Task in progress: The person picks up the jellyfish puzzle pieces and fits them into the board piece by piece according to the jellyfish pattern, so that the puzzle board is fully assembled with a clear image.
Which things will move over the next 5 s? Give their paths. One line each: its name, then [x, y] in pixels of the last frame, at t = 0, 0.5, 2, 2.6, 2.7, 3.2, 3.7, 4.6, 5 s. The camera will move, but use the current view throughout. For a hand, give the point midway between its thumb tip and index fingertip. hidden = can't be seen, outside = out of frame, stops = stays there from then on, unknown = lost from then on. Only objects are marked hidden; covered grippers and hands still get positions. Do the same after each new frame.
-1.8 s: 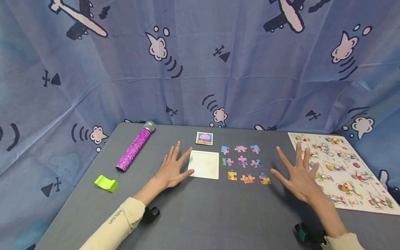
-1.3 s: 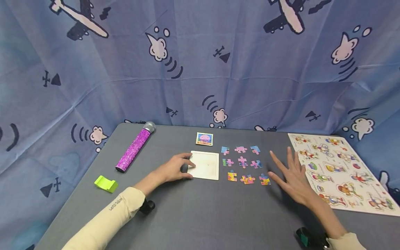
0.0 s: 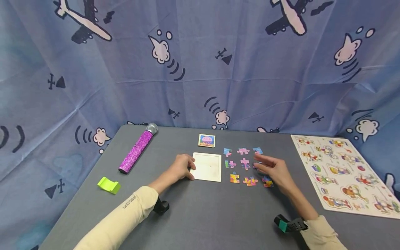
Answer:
right hand: [261, 159] [255, 155] [242, 149] [238, 151] [238, 151] stops

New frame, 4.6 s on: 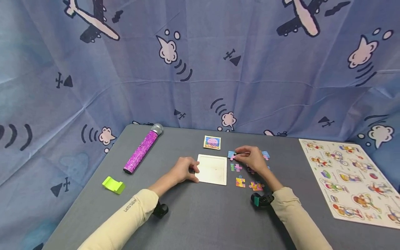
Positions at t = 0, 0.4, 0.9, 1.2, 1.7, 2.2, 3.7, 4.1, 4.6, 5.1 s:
blue and pink corner puzzle piece: [231, 155] [231, 156] [226, 159] [225, 159] [221, 161] [216, 161] [206, 161] [205, 161] stops
right hand: [242, 154] [241, 155] [238, 157] [236, 157] [232, 158] [227, 160] [217, 160] [215, 160] stops

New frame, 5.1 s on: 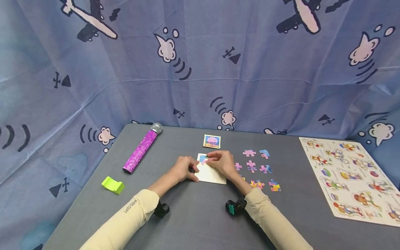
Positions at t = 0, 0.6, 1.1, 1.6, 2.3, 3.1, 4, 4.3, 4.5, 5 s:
right hand: [213, 159] [214, 158] [213, 159] [217, 157] [228, 155] [244, 154] [258, 152] stops

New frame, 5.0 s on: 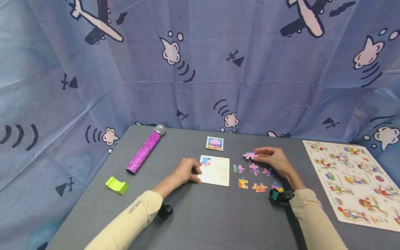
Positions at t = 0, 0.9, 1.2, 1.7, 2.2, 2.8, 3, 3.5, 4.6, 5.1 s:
pink edge puzzle piece: [249, 156] [243, 158] [240, 158] [233, 159] [227, 160] [219, 161] [216, 160] stops
right hand: [261, 154] [255, 157] [252, 158] [245, 159] [238, 160] [229, 160] [226, 160] stops

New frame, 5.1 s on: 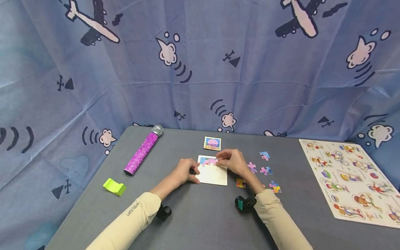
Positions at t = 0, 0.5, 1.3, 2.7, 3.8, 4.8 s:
right hand: [223, 159] [231, 155] [248, 153] [275, 155] [277, 156] [274, 159]

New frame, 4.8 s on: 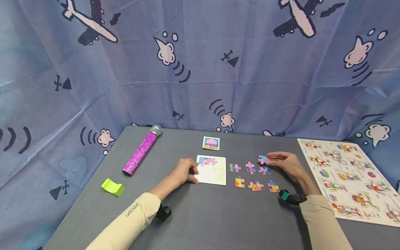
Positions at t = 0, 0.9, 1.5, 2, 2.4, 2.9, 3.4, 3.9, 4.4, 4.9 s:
blue corner puzzle piece with pink patch: [262, 160] [249, 160] [239, 161] [230, 160] [224, 161] [220, 162] stops
right hand: [273, 159] [260, 158] [249, 159] [240, 159] [234, 160] [229, 160] [228, 161] [228, 162] [228, 162] [234, 160]

